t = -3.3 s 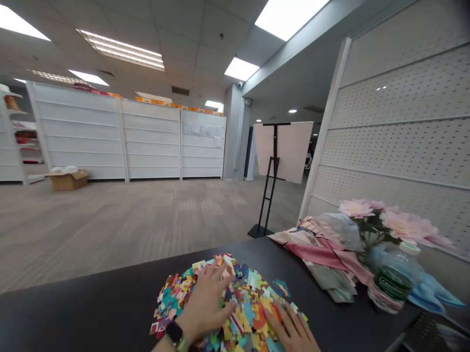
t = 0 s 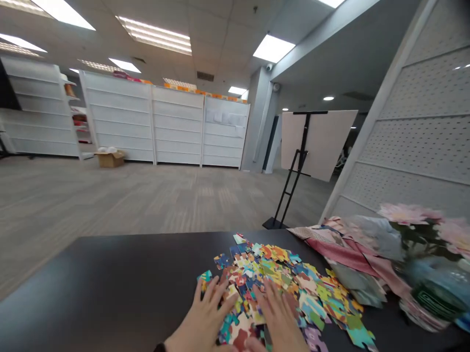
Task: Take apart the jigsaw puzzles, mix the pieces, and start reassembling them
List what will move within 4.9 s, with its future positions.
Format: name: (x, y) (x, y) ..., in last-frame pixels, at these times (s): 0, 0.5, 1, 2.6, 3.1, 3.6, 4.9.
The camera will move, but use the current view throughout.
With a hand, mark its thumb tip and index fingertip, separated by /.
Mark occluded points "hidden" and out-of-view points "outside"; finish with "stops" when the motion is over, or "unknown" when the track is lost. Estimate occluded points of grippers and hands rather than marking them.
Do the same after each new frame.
orange, white and lime jigsaw piece: hidden hidden hidden hidden (240, 290) (226, 279) (198, 351)
red barn jigsaw piece: (200, 315) (200, 315) (216, 348) hidden (233, 332) stops
left hand: outside/(240, 297) (233, 326)/(248, 304) (208, 341)/(217, 326) outside unknown
right hand: (254, 325)/(254, 288) (268, 342)/(264, 310) (280, 335)/(271, 325) unknown

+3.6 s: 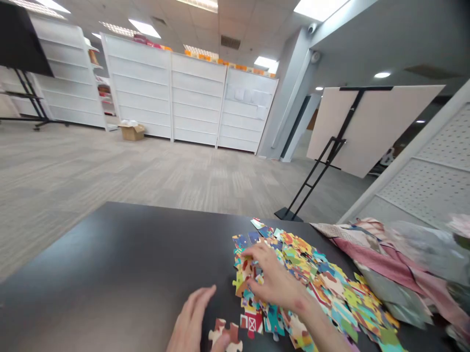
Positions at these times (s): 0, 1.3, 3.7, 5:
brown and cream jigsaw piece: hidden (197, 334) hidden (228, 345)
orange, white and lime jigsaw piece: (248, 268) (217, 330) (228, 311) (187, 275)
right hand: (257, 280)/(240, 261) (235, 344)/(221, 338) unknown

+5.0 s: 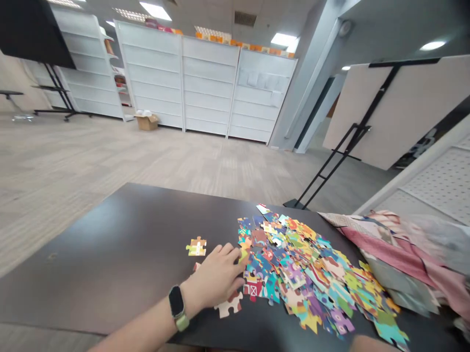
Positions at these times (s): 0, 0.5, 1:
lime green and brown jigsaw piece: (243, 255) (221, 258) (221, 261)
left hand: (241, 278)/(243, 271) (211, 280)/(222, 270) (220, 259)/(231, 250)

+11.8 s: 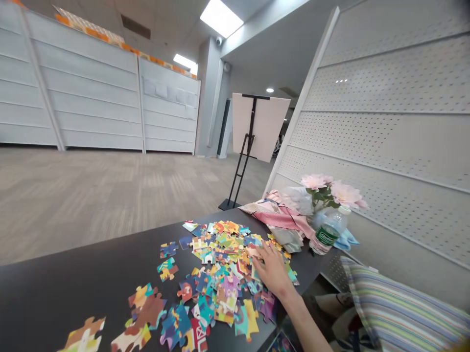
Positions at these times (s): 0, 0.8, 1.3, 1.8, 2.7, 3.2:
cream jigsaw piece with brown patches: hidden (225, 293) outside outside stops
right hand: (255, 260)/(253, 249) (224, 288)/(232, 297) (193, 344)/(180, 341) (249, 329)/(246, 319) (228, 326)/(220, 314) unknown

